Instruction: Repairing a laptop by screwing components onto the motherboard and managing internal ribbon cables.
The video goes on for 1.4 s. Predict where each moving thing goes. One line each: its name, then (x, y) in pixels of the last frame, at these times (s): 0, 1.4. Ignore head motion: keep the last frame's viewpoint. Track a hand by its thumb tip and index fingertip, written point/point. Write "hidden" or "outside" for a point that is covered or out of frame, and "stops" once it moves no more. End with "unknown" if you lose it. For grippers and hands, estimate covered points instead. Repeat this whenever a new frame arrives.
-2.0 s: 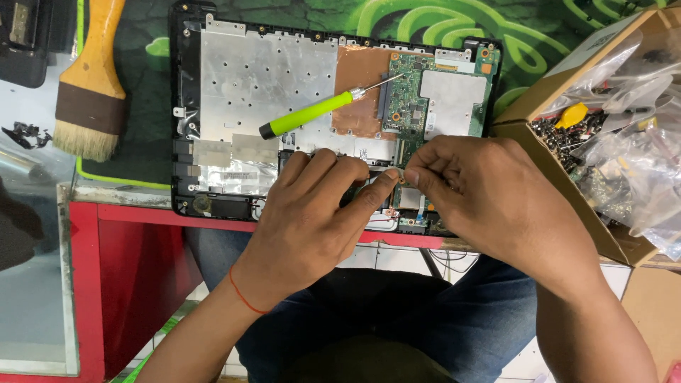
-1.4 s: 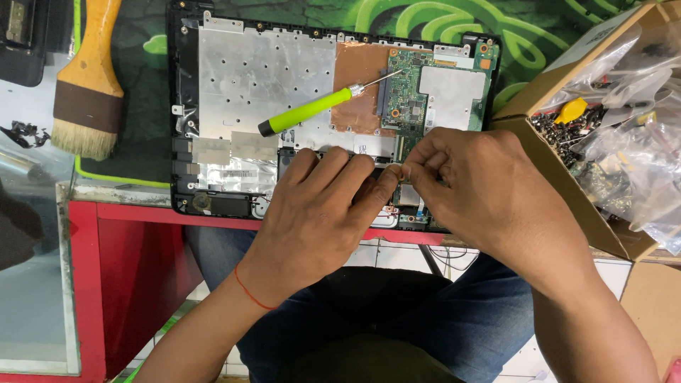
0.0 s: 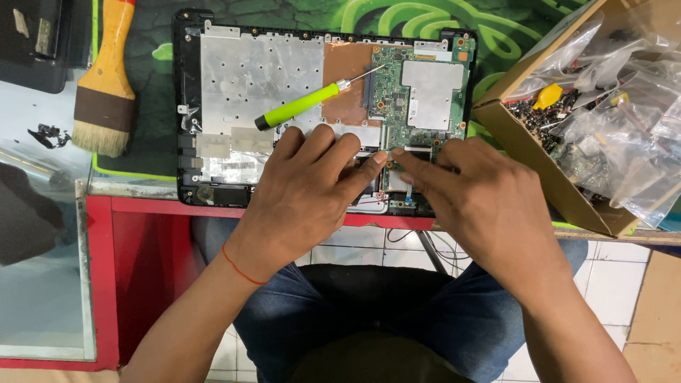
green-handled screwdriver: (316, 98) (332, 93)
left hand: (364, 161)/(385, 149) (333, 114)/(326, 89)
right hand: (412, 176)/(399, 154) (630, 133)/(633, 124)

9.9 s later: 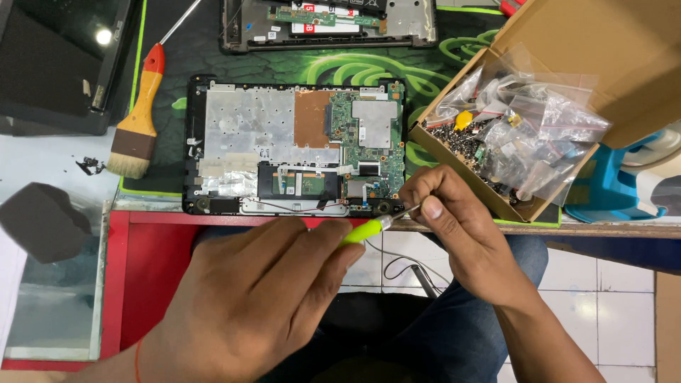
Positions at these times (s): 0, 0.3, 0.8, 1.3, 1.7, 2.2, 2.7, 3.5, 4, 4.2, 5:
green-handled screwdriver: (364, 231) (349, 191) (347, 189) (344, 187) (342, 186) (332, 201) hidden hidden hidden hidden hidden
left hand: (353, 253)/(341, 229) (344, 200)/(340, 188) (337, 169)/(318, 178) (345, 165)/(325, 177) (352, 183)/(337, 186) (341, 200)/(327, 200) (336, 188)/(309, 207) (321, 166)/(337, 163) (339, 176)/(364, 171) (333, 168)/(351, 158) (336, 158)/(346, 173)
right hand: (430, 200)/(420, 209) (431, 174)/(402, 170) (390, 181)/(381, 171) (374, 195)/(371, 169) (383, 189)/(381, 187) (389, 189)/(380, 191) (378, 189)/(352, 182) (374, 179)/(351, 167) (354, 179)/(354, 177) (356, 167)/(375, 177) (358, 169)/(378, 186)

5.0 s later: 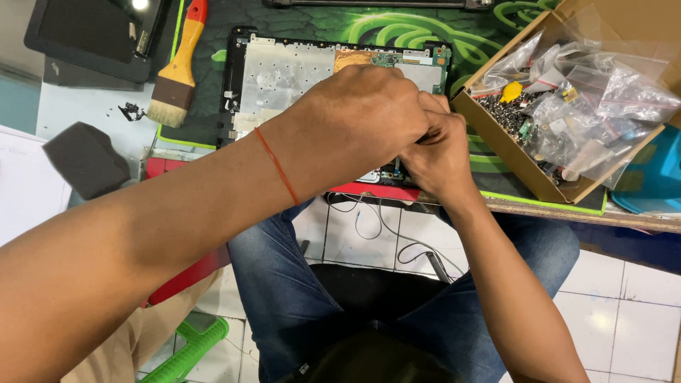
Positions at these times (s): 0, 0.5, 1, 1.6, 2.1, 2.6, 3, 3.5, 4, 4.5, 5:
green-handled screwdriver: hidden (291, 39) (311, 76) (323, 102) (305, 65) (308, 67) (314, 67) (313, 71) (315, 74) stops
thin white ribbon cable: hidden (317, 137) (317, 137) (315, 136) (315, 134) (314, 133) (315, 135) (319, 135) (319, 129) stops
left hand: (372, 118)/(381, 134) (289, 78)/(256, 86) (304, 129)/(287, 111) (306, 131)/(304, 119) (300, 120)/(279, 104) (306, 116)/(285, 101) (314, 118)/(286, 100) (314, 133)/(289, 106) stops
right hand: (393, 132)/(413, 151) (373, 128)/(374, 116) (327, 116)/(324, 112) (323, 127)/(329, 123) (328, 140)/(333, 128) (326, 129)/(336, 128) (331, 127)/(347, 126) (322, 119)/(342, 111) (323, 112)/(355, 110) (319, 100)/(324, 103) (318, 108)/(341, 103)

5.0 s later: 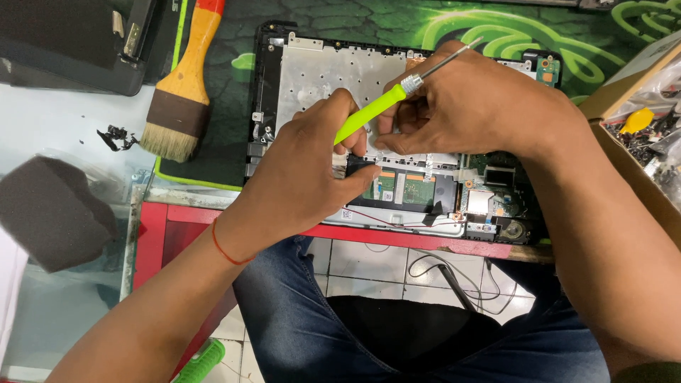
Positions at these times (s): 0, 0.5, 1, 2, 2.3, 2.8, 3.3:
green-handled screwdriver: (388, 100) (344, 73) outside outside outside outside (333, 226)
thin white ribbon cable: (377, 162) (378, 178) (378, 178) (378, 178) (378, 178) hidden hidden
strip of masking tape: hidden hidden hidden outside outside outside (379, 253)
left hand: (374, 174)/(347, 144) (338, 109)/(342, 139) outside outside outside outside (364, 246)/(373, 236)
right hand: (380, 138)/(411, 131) (403, 102)/(397, 100) outside outside outside outside (506, 253)/(499, 247)

